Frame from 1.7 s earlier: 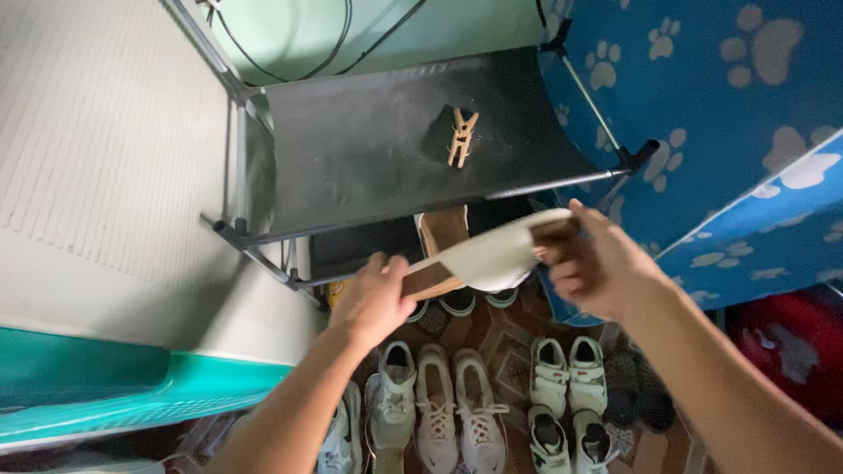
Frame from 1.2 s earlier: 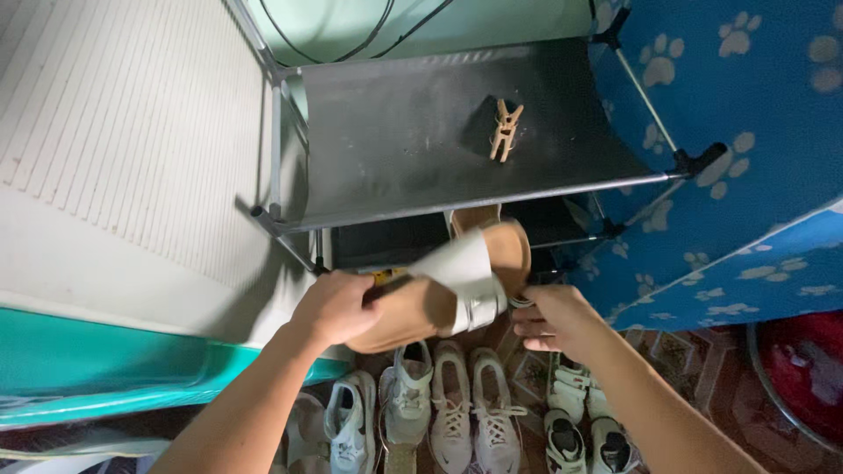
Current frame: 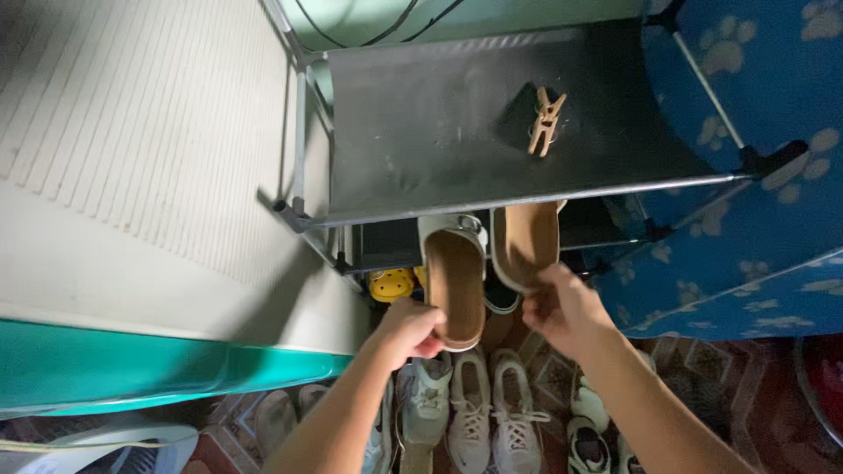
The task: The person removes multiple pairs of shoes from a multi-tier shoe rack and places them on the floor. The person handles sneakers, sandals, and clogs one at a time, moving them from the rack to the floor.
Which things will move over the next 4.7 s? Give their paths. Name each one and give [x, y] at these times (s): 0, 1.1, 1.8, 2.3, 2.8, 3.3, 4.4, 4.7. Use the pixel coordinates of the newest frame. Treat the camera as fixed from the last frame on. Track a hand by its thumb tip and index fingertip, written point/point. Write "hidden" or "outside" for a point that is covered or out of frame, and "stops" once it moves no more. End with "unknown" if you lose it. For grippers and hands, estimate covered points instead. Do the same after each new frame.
white buckle sandal with tan footbed: [454, 280] [476, 278] [401, 411] [355, 454] outside outside hidden hidden
white buckle sandal with tan footbed: [527, 242] [514, 295] [542, 405] [465, 408] [369, 442] [347, 410] stops
yellow clog: [390, 284] [390, 284] [390, 284] [390, 284] [390, 284] [390, 284] [390, 284] [421, 282]
left hand: [443, 314]/[441, 326] [461, 304]/[469, 299] [403, 403]/[405, 411] [383, 449]/[387, 461] [305, 470]/outside [300, 471]/outside [434, 313]/[415, 295] [429, 306]/[412, 272]
right hand: [543, 271]/[537, 281] [528, 313]/[522, 321] [566, 430]/[571, 442] [471, 455]/[476, 461] outside [397, 452]/[402, 433] [585, 339]/[581, 331] [567, 326]/[560, 322]

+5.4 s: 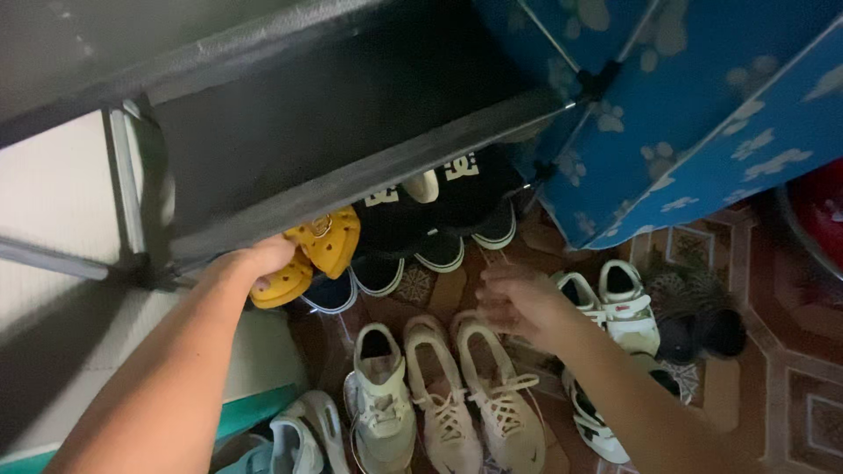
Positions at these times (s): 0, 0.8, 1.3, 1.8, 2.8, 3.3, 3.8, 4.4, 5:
yellow clog: [279, 279] [376, 384] [460, 425] [458, 432] [727, 440] [721, 428] hidden hidden hidden
yellow clog: [329, 240] [457, 393] [559, 422] [577, 468] [784, 388] [764, 383] [802, 390] stops
beige woven thong sandal: [420, 186] [420, 186] [420, 186] [420, 186] [420, 186] [420, 186] [420, 186] [420, 186] [389, 201]
left hand: [296, 239]/[287, 229] [417, 360]/[415, 350] [485, 396]/[512, 371] [522, 432]/[503, 330] [508, 354]/[507, 341] [490, 337]/[494, 327] [387, 237]/[385, 240] [438, 218]/[410, 201] [394, 231]/[397, 243]
right hand: [491, 280]/[483, 275] [440, 332]/[428, 290] [553, 411]/[530, 362] [545, 439]/[534, 380] [773, 435]/[759, 416] [714, 409]/[708, 388] [526, 237]/[526, 222] [511, 243]/[512, 233] [523, 269]/[519, 260]

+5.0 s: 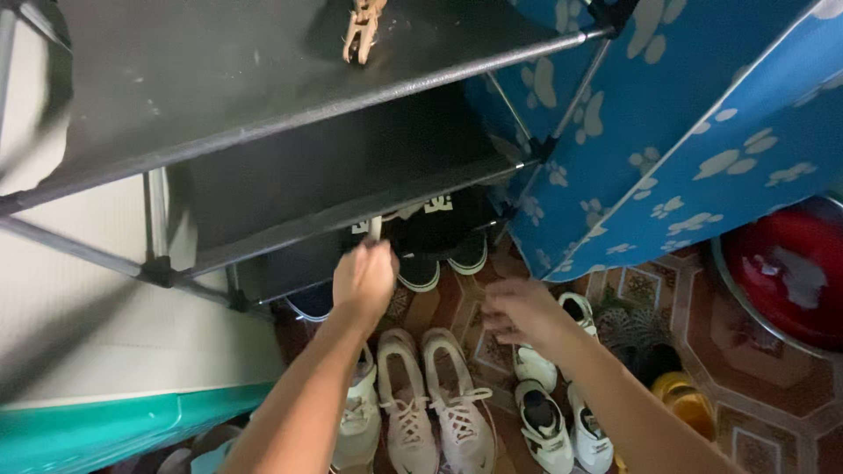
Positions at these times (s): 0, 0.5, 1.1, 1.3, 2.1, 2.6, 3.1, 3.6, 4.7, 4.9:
beige woven thong sandal: [378, 228] [390, 217] [386, 274] [415, 282] [537, 346] [477, 290] [397, 276] [390, 270] [388, 260] [390, 260]
beige woven thong sandal: [507, 156] [507, 156] [507, 156] [507, 156] [507, 156] [507, 156] hidden hidden [489, 153] [486, 149]
left hand: [381, 253]/[383, 263] [384, 243]/[379, 247] [394, 326]/[401, 322] [421, 338]/[425, 332] [383, 301]/[387, 311] [454, 337]/[453, 341] [381, 303]/[385, 303] [375, 278]/[373, 284] [376, 247]/[380, 255] [379, 249]/[383, 257]
right hand: [491, 298]/[490, 288] [488, 323]/[486, 313] [486, 335]/[482, 333] [468, 315]/[467, 327] [557, 362]/[561, 373] [499, 328]/[489, 333] [503, 291]/[510, 278] [501, 209]/[498, 197] [481, 157]/[484, 147] [498, 145]/[494, 138]

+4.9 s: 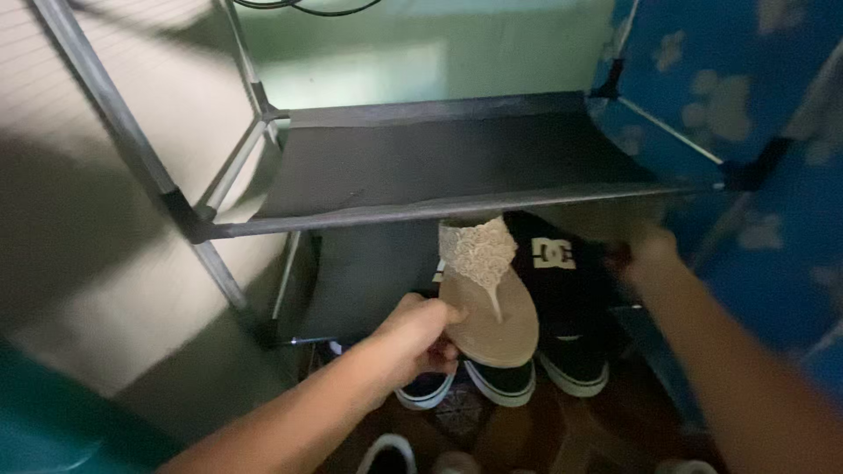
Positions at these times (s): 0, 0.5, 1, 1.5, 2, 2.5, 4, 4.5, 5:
beige woven thong sandal: [486, 290] [466, 289] [458, 304] [496, 352] [535, 404] [402, 459] outside outside outside
beige woven thong sandal: [616, 226] [630, 264] [562, 300] [593, 319] [682, 469] outside outside stops
left hand: [463, 309]/[466, 328] [443, 306]/[445, 320] [429, 319]/[429, 335] [461, 372]/[462, 372] [493, 431]/[492, 423] outside outside outside [258, 441]/[249, 413]
right hand: [636, 215]/[627, 214] [633, 271]/[638, 251] [559, 357]/[568, 321] [617, 349]/[616, 360] outside outside outside outside outside

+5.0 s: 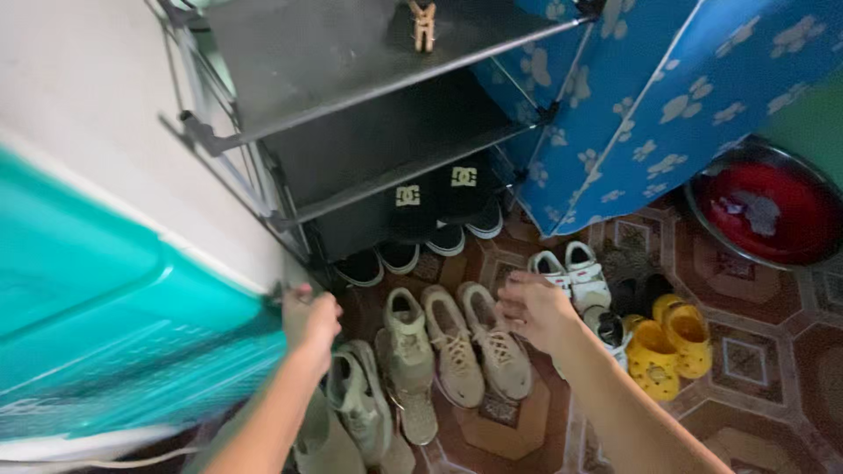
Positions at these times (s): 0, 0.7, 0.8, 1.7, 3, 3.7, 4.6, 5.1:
black slide with white logo: [408, 205] [408, 205] [408, 205] [423, 196] [488, 285] [538, 433] [568, 422] [570, 418]
black slide with white logo: [464, 186] [464, 186] [464, 186] [480, 182] [561, 297] [595, 445] outside outside
left hand: [333, 302]/[316, 291] [398, 251]/[402, 255] [404, 246]/[407, 250] [412, 230]/[408, 235] [453, 330]/[449, 338] [501, 446]/[492, 463] [532, 464]/[500, 433] [501, 433]/[496, 423]
right hand: [512, 289]/[516, 273] [542, 235]/[542, 234] [532, 233]/[530, 233] [483, 210]/[486, 211] [585, 359]/[581, 360] outside outside outside

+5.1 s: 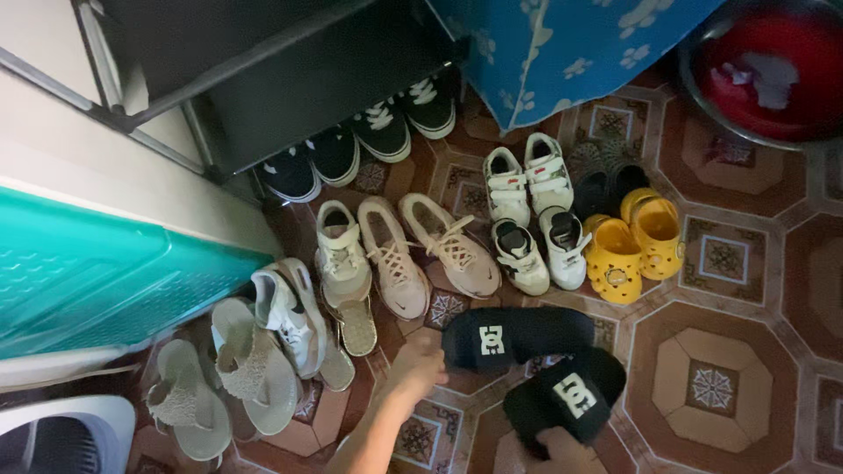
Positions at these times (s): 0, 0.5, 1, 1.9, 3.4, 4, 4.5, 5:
black slide with white logo: [566, 399] [571, 367] [552, 367] [545, 361] [504, 359] [504, 359] hidden hidden
left hand: [442, 352]/[439, 342] [423, 323]/[420, 321] [412, 276]/[416, 284] [369, 291]/[374, 294] [185, 217]/[188, 207] [238, 227]/[253, 230] [275, 212]/[284, 216] [291, 199]/[301, 202]
right hand: [543, 411]/[545, 415] [545, 401]/[544, 405] [520, 407]/[520, 410] [529, 381]/[531, 382] [471, 226]/[475, 210] [459, 204]/[486, 189] [458, 207]/[472, 187] [421, 187]/[430, 179]

